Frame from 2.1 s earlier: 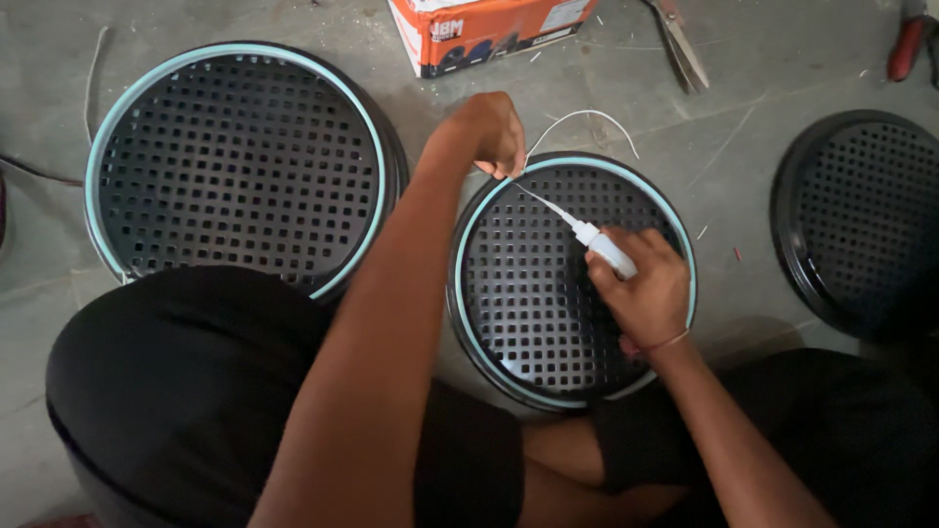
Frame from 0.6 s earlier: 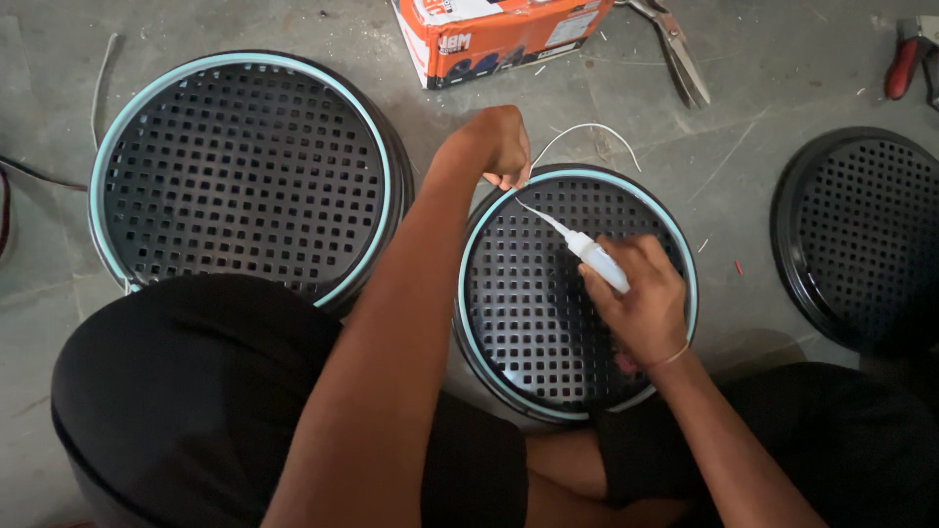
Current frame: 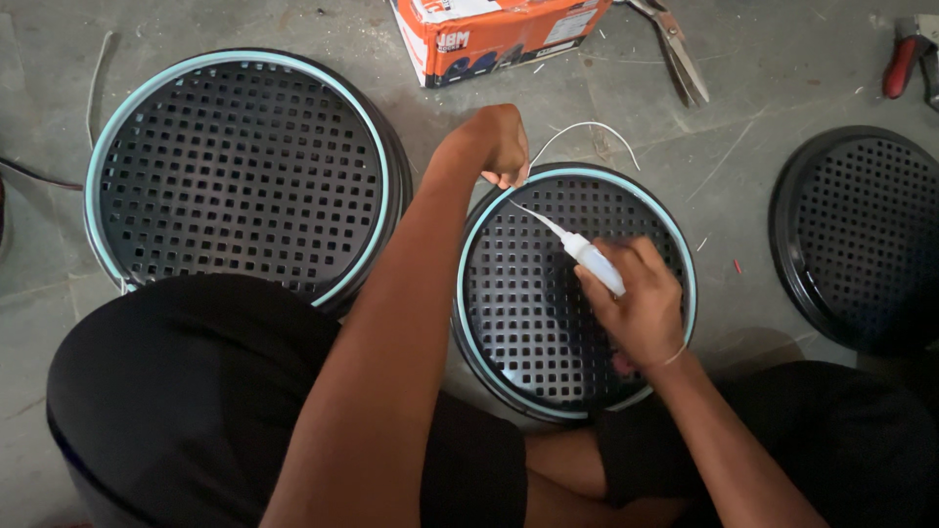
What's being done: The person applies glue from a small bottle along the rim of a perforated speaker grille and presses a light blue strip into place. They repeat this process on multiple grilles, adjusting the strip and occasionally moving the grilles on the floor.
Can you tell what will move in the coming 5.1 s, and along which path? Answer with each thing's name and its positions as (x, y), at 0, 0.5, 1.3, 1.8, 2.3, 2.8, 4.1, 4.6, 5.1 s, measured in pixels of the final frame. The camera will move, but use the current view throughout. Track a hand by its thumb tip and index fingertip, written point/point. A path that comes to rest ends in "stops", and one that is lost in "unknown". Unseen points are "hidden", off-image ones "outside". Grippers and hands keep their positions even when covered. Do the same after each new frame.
small white glue bottle: (593, 263) (596, 261) (607, 254) (605, 255) (598, 263) (594, 266) (705, 226) (749, 198) (737, 200)
left hand: (505, 180)/(519, 178) (507, 180)/(519, 176) (508, 177)/(511, 178) (507, 179)/(506, 178) (515, 183)/(508, 176) (513, 181)/(511, 175) (509, 176)/(511, 174) (511, 180)/(504, 179) (506, 184)/(500, 182)
right hand: (582, 269)/(597, 242) (584, 267)/(602, 239) (593, 261)/(613, 235) (590, 261)/(610, 235) (584, 266)/(600, 241) (579, 269)/(596, 244) (686, 245)/(697, 221) (726, 210)/(748, 205) (712, 216)/(735, 197)

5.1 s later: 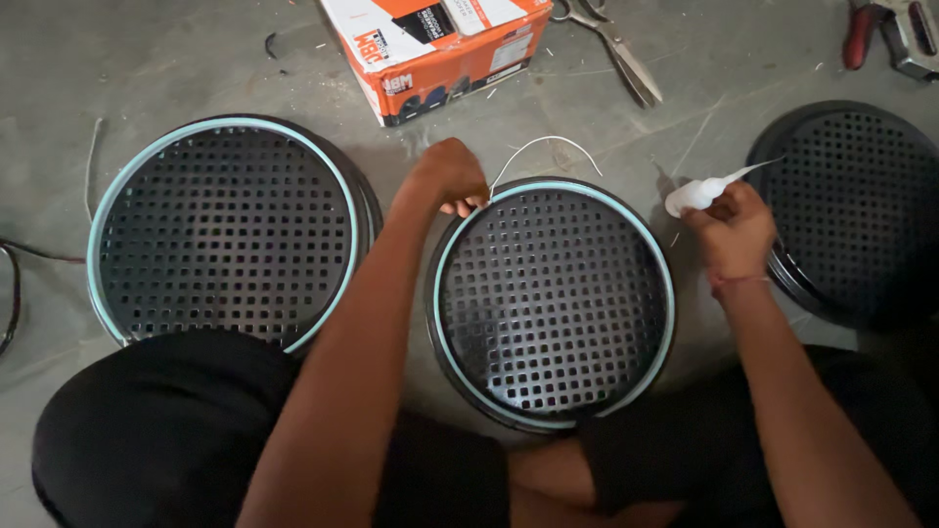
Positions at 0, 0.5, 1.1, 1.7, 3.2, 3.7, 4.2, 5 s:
left hand: (474, 206)/(468, 205) (477, 207)/(482, 188) (480, 207)/(468, 174) (480, 210)/(464, 177) (492, 206)/(541, 174) (491, 204)/(532, 181) (482, 206)/(496, 155) (476, 206)/(479, 191)
right hand: (684, 212)/(704, 190) (697, 215)/(711, 190) (699, 221)/(713, 207) (655, 253)/(658, 250) (647, 256)/(647, 251) (647, 256)/(646, 249) stops

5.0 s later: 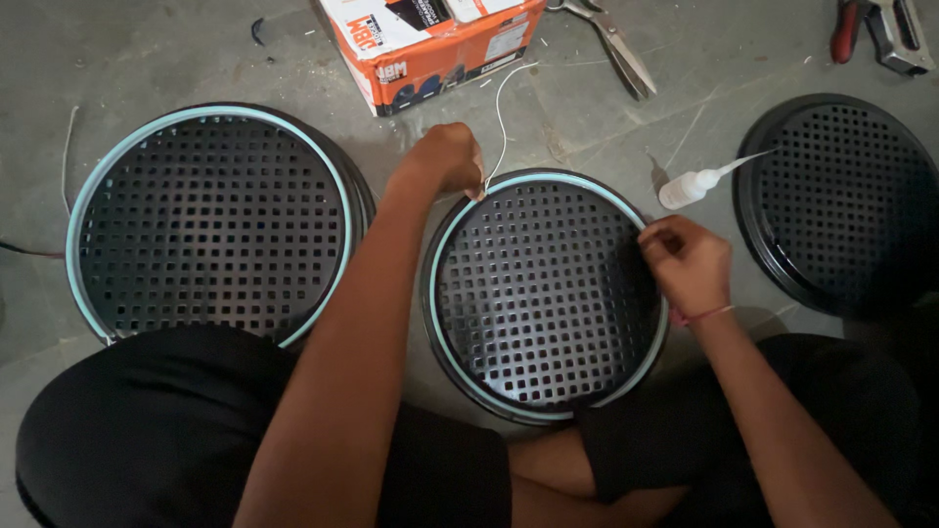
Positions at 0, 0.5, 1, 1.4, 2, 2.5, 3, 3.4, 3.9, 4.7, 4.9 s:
small white glue bottle: (687, 188) (687, 188) (687, 188) (687, 188) (687, 188) (665, 191) (587, 251) (573, 251) (566, 250) (627, 228) (666, 201)
right hand: (648, 242)/(645, 235) (648, 237)/(647, 232) (645, 234)/(650, 230) (648, 235)/(648, 231) (685, 228)/(693, 238) (648, 209)/(659, 194) (581, 266)/(588, 235) (574, 265)/(575, 226) (567, 265)/(567, 223) (627, 244)/(625, 206) (660, 214)/(672, 187)

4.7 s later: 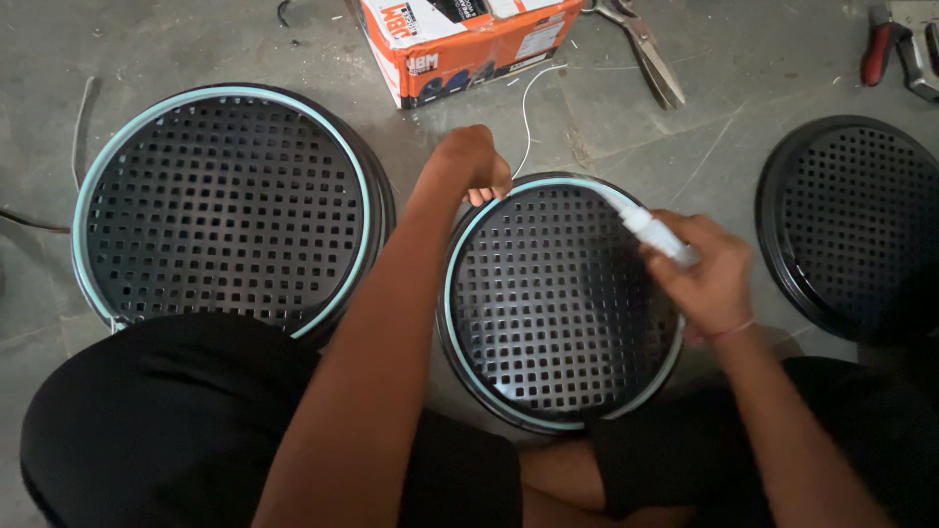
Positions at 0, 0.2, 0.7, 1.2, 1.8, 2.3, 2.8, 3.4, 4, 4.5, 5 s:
small white glue bottle: (657, 236) (694, 212) stops
right hand: (652, 252)/(653, 215) (684, 225)/(697, 199) (685, 220)/(712, 205) (704, 242)/(715, 227) (686, 262)/(690, 262) (681, 253)/(686, 270) stops

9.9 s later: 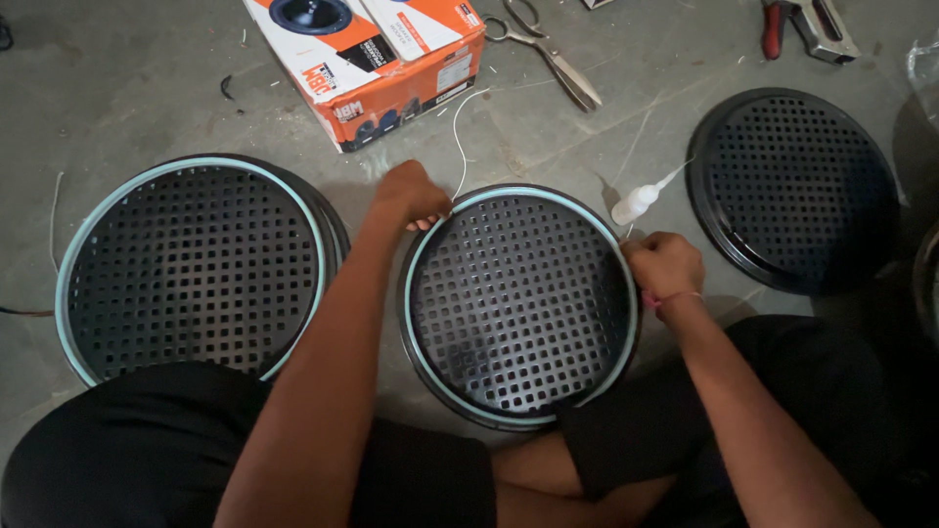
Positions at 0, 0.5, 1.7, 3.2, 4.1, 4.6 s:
black speaker grille with light blue strip: (521, 307) (518, 301) (211, 217) (212, 262) (222, 266) (220, 258)
left hand: (446, 212)/(434, 213) (420, 217)/(414, 229) (56, 100)/(48, 121) (59, 180)/(45, 210) (13, 157)/(38, 202) (41, 142)/(65, 185)
right hand: (625, 240)/(638, 250) (627, 258)/(642, 266) (353, 222)/(341, 237) (334, 253)/(330, 254) (361, 270)/(367, 295) (355, 270)/(354, 291)

